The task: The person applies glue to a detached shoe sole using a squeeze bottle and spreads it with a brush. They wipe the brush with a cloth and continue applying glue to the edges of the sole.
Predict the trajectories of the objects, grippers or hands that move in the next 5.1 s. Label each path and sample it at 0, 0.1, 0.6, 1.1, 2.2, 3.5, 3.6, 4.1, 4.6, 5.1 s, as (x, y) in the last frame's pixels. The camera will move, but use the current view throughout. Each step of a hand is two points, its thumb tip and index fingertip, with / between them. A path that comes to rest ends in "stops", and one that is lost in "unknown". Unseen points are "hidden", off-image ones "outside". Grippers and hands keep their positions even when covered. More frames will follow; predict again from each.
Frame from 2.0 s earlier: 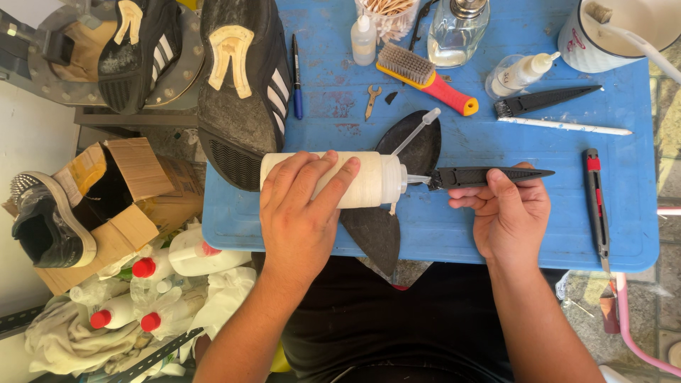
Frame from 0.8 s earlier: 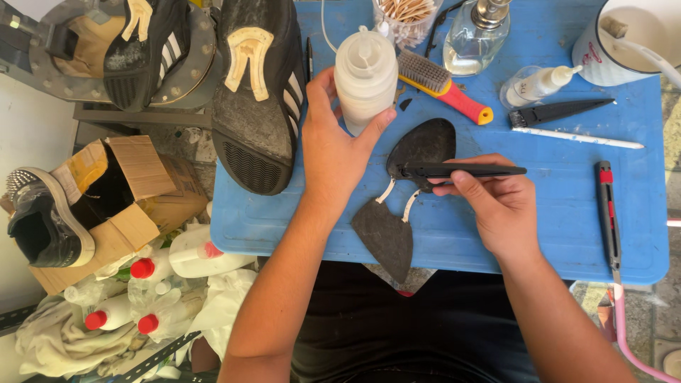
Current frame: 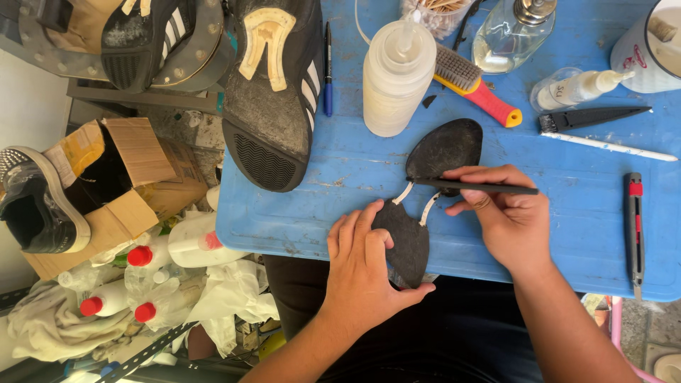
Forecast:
black glue brush with pointed handle: (475, 186) (463, 196) (466, 194) (446, 225) (454, 224) (450, 275) (454, 279) (509, 254) (551, 232) (545, 234)
detached black shoe sole with two white strips: (411, 210) (409, 211) (409, 211) (408, 211) (408, 211) (408, 211) (408, 211) (422, 218) (443, 221) (443, 222)
left hand: (428, 287)/(387, 244) (427, 287)/(386, 243) (430, 292)/(384, 248) (429, 290)/(384, 248) (428, 290)/(383, 248) (429, 285)/(375, 248) (429, 286)/(374, 248) (459, 306)/(399, 255) (398, 244)/(413, 213) (402, 244)/(418, 216)
right hand: (466, 189)/(463, 181) (460, 195)/(456, 187) (457, 198)/(454, 191) (454, 223)/(435, 213) (452, 222)/(439, 214) (453, 278)/(432, 257) (456, 282)/(438, 265) (496, 259)/(490, 246) (561, 238)/(551, 233) (553, 242)/(544, 234)

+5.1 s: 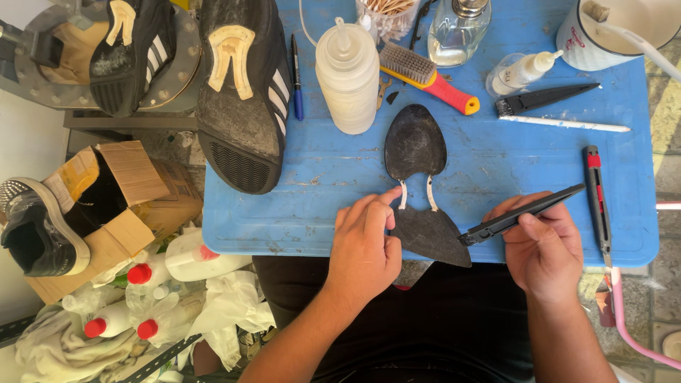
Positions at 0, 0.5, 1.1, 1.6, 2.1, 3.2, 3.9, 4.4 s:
black glue brush with pointed handle: (520, 214) (520, 214) (525, 215) (524, 216) (524, 216) (525, 220) (504, 229) (491, 277)
left hand: (384, 236)/(396, 207) (382, 235)/(397, 205) (379, 228)/(379, 205) (381, 228)/(383, 209) (415, 223)/(423, 205) (384, 223)/(388, 201) (362, 232)/(365, 214) (360, 263)/(336, 238)
right hand: (529, 220)/(520, 214) (531, 220)/(521, 214) (535, 220)/(522, 213) (534, 221)/(522, 214) (534, 222)/(520, 217) (533, 225)/(517, 223) (510, 234)/(498, 223) (501, 275)/(491, 260)

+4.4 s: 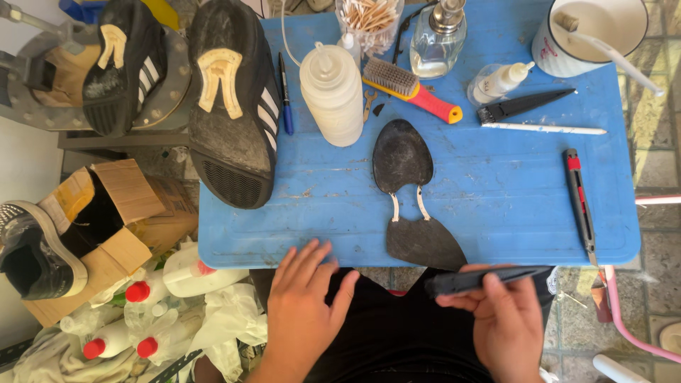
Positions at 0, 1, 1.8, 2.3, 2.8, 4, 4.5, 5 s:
white plastic squeeze glue bottle: (333, 97) (333, 97) (380, 102) (500, 160) (495, 153) (485, 153) (517, 148) (524, 174)
black glue brush with pointed handle: (485, 280) (523, 222) (462, 220) (508, 202) (546, 181) (538, 180) (565, 181) (576, 206)
detached black shoe sole with two white strips: (411, 218) (421, 209) (386, 203) stops
left hand: (356, 272)/(331, 248) (350, 232)/(378, 173) (414, 131)/(371, 76) (426, 247)/(407, 157) (374, 243)/(362, 190) (373, 242)/(360, 185) (374, 244)/(358, 184) (375, 249)/(358, 185)
right hand: (495, 277)/(484, 263) (537, 219)/(528, 203) (487, 195)/(466, 189) (557, 153)/(507, 143) (508, 158)/(514, 146) (486, 161)/(515, 132) (514, 156)/(552, 123) (524, 182)/(553, 150)

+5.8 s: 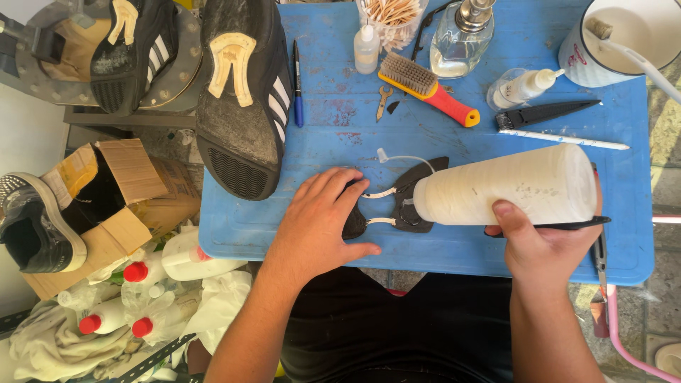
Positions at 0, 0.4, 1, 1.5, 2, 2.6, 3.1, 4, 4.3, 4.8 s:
white plastic squeeze glue bottle: (504, 189) (520, 190) (534, 176) (481, 157) (340, 99) (344, 94) stops
black glue brush with pointed handle: (551, 227) (564, 232) (538, 229) (476, 228) (474, 195) (533, 196) (507, 171) (448, 229) (449, 183) (464, 180)
detached black shoe sole with two white strips: (396, 205) (396, 205) (396, 205) (396, 205) (396, 205) (398, 221) (404, 218) (408, 219) stops
left hand: (374, 252)/(364, 181) (373, 252)/(365, 182) (376, 238)/(360, 176) (491, 188)/(462, 124) (362, 120)/(333, 63) (378, 253)/(365, 189) (390, 238)/(394, 204) (395, 242)/(397, 205) stops
right hand: (502, 198)/(542, 169) (512, 200)/(563, 175) (604, 177)/(555, 169) (540, 168)/(478, 164) (449, 178)/(437, 148) (556, 172)/(514, 177) (492, 182)/(498, 170) (444, 233)/(441, 214) (445, 194)/(452, 184) (450, 187)/(454, 167)

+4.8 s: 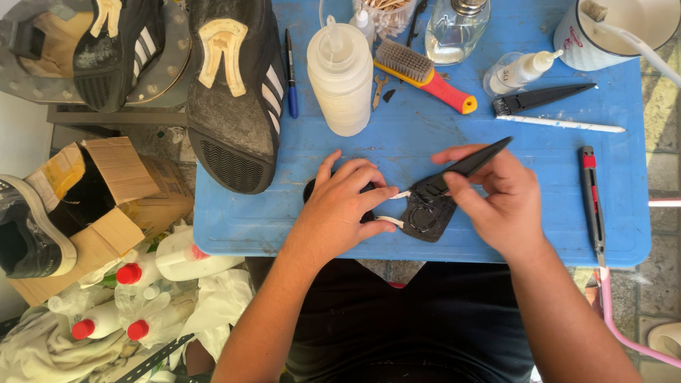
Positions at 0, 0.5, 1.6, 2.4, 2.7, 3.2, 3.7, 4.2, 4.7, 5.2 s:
black glue brush with pointed handle: (462, 168) (492, 158) (493, 155) (513, 162) (513, 156) (486, 158) (506, 159) (502, 165) (478, 180) (470, 183)
left hand: (392, 235)/(395, 196) (390, 233)/(394, 194) (394, 235)/(394, 195) (394, 238)/(392, 195) (395, 236)/(392, 195) (396, 237)/(391, 195) (402, 237)/(390, 197) (414, 238)/(388, 212) (437, 246)/(389, 224) (377, 232)/(416, 151)
right hand: (448, 175)/(452, 155) (473, 163)/(491, 138) (473, 161)/(483, 165) (494, 166)/(498, 167) (490, 160)/(495, 163) (477, 166)/(488, 169) (491, 161)/(499, 157) (480, 170)/(487, 161) (470, 181)/(479, 174) (457, 191)/(463, 180)

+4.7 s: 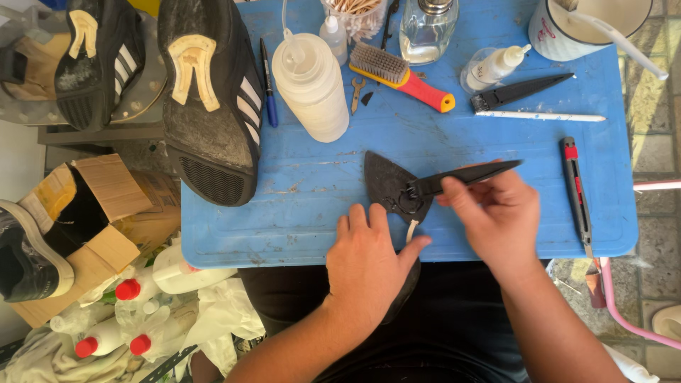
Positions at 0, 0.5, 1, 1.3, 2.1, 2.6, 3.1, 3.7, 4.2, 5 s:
black glue brush with pointed handle: (465, 177) (457, 180) (463, 185) (468, 184) (481, 189) (472, 183) (463, 159) (482, 157) (468, 160) (424, 157)
detached black shoe sole with two white strips: (398, 212) (401, 215) (406, 214) (408, 208) (409, 204) stops
left hand: (428, 244)/(379, 226) (367, 235)/(399, 152) (377, 220)/(421, 151) (384, 220)/(406, 143) (389, 222)/(391, 143) (387, 224)/(385, 159) (389, 225)/(387, 163) (391, 225)/(388, 164) (391, 219)/(391, 141) (401, 233)/(347, 177)
right hand: (457, 178)/(465, 171) (444, 188)/(449, 177) (444, 191)/(451, 178) (446, 190)/(454, 183) (459, 195)/(470, 186) (459, 188)/(470, 177) (447, 166)/(455, 157) (463, 167)/(476, 156) (466, 175)/(462, 161) (428, 167)/(424, 159)

